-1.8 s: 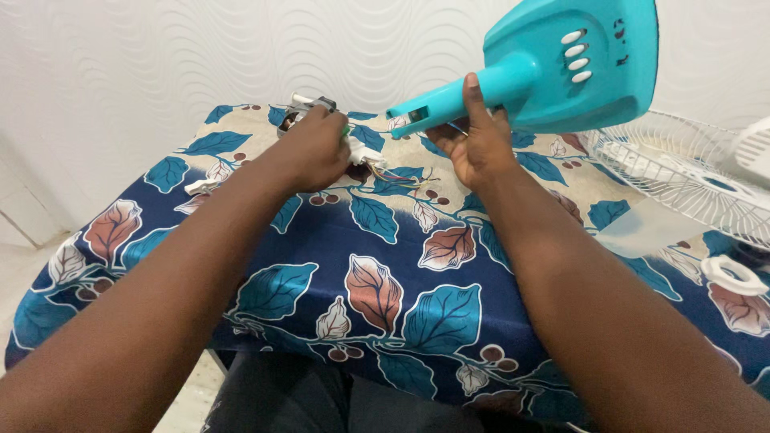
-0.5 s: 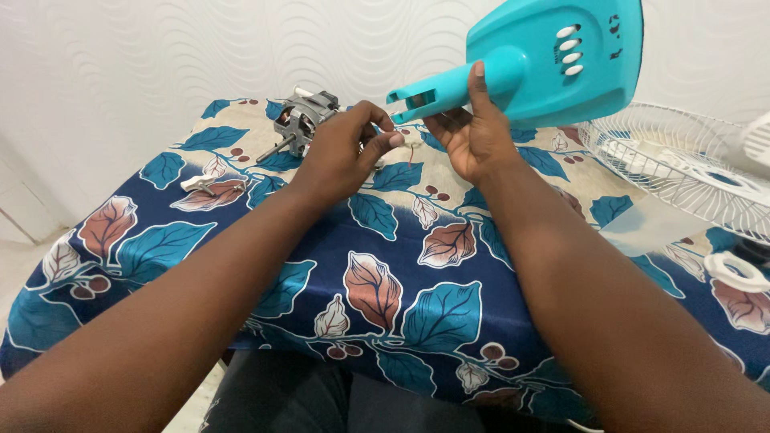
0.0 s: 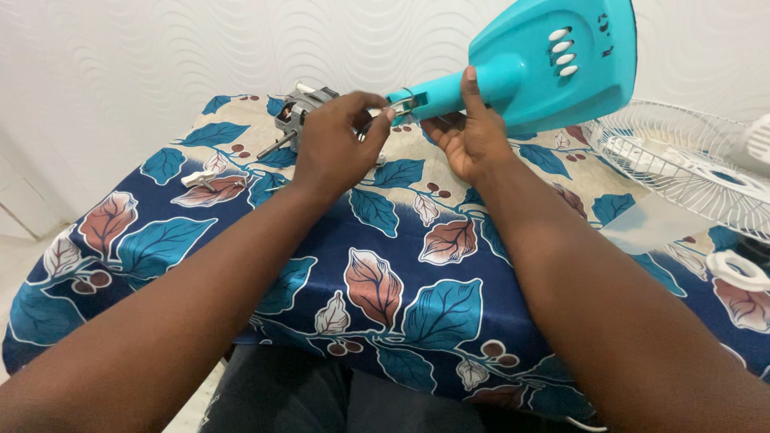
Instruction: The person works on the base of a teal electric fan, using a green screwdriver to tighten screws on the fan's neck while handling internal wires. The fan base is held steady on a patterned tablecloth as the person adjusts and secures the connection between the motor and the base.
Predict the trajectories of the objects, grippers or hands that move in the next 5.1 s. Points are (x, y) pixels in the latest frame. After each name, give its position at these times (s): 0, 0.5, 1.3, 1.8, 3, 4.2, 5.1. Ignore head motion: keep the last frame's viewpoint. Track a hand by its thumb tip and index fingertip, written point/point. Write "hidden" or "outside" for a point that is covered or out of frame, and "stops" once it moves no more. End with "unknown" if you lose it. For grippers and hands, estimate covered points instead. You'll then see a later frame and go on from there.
teal fan base: (532, 70) (527, 78) (525, 78) (526, 79) (532, 102) stops
left hand: (390, 113)/(383, 104) (381, 104)/(374, 102) (408, 116)/(411, 106) (407, 119)/(404, 115) (400, 129)/(386, 121) (413, 121)/(366, 101) (390, 126)/(379, 129)
right hand: (473, 74)/(455, 88) (468, 76)/(450, 96) (465, 81)/(448, 98) (463, 81)/(450, 100) (453, 94)/(449, 103) stops

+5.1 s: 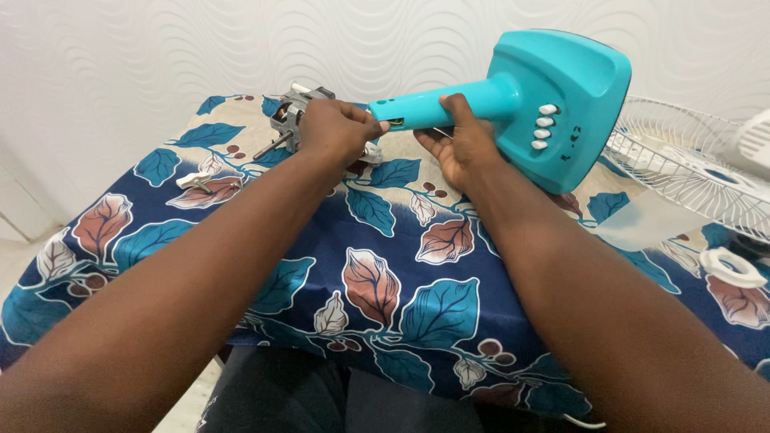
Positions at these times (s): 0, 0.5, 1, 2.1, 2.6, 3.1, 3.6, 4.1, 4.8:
teal fan base: (525, 106) (524, 106) (526, 107) (530, 103) (531, 106) (530, 109) (526, 98) (505, 100) (505, 99)
left hand: (386, 128)/(375, 131) (390, 132)/(365, 114) (382, 131)/(361, 114) (361, 174)/(361, 126) (368, 166)/(358, 126) (369, 148)/(347, 119) (368, 136)/(342, 109) (370, 138)/(339, 98) (376, 127)/(354, 91)
right hand: (445, 99)/(442, 108) (446, 99)/(443, 107) (447, 98)/(444, 107) (445, 109)/(453, 116) (448, 110)/(453, 118) (446, 103)/(450, 110) (442, 91)/(447, 93) (422, 95)/(432, 98) (422, 94)/(431, 98)

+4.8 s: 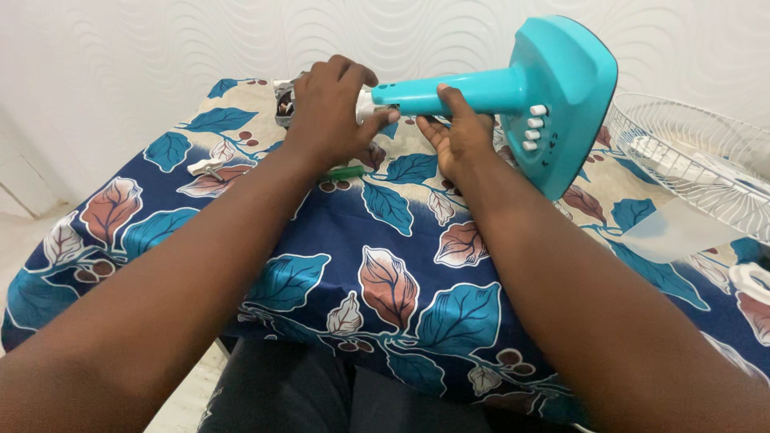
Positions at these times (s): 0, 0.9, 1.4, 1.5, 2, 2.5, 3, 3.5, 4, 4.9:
left hand: (393, 121)/(372, 83) (345, 141)/(342, 139) (368, 162)/(355, 138) (367, 125)/(372, 106) (384, 75)/(381, 66) (384, 79)/(388, 73) (372, 81)/(376, 78) (382, 76)/(378, 73) (386, 78)/(380, 73) (373, 132)/(384, 69)

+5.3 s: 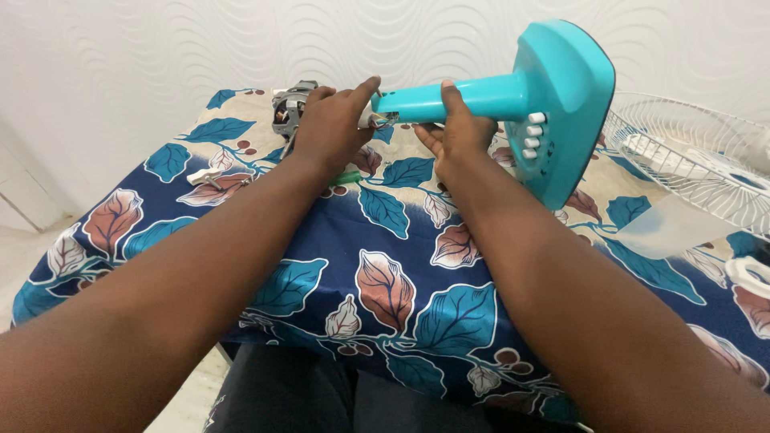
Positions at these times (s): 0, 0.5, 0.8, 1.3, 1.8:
left hand: (374, 131)/(377, 77) (377, 130)/(377, 76) (375, 131)/(372, 80) (369, 131)/(366, 76) (367, 101)/(370, 80)
right hand: (446, 84)/(451, 95) (445, 85)/(450, 97) (449, 85)/(449, 100) (449, 87)/(454, 101) (452, 89)/(463, 107)

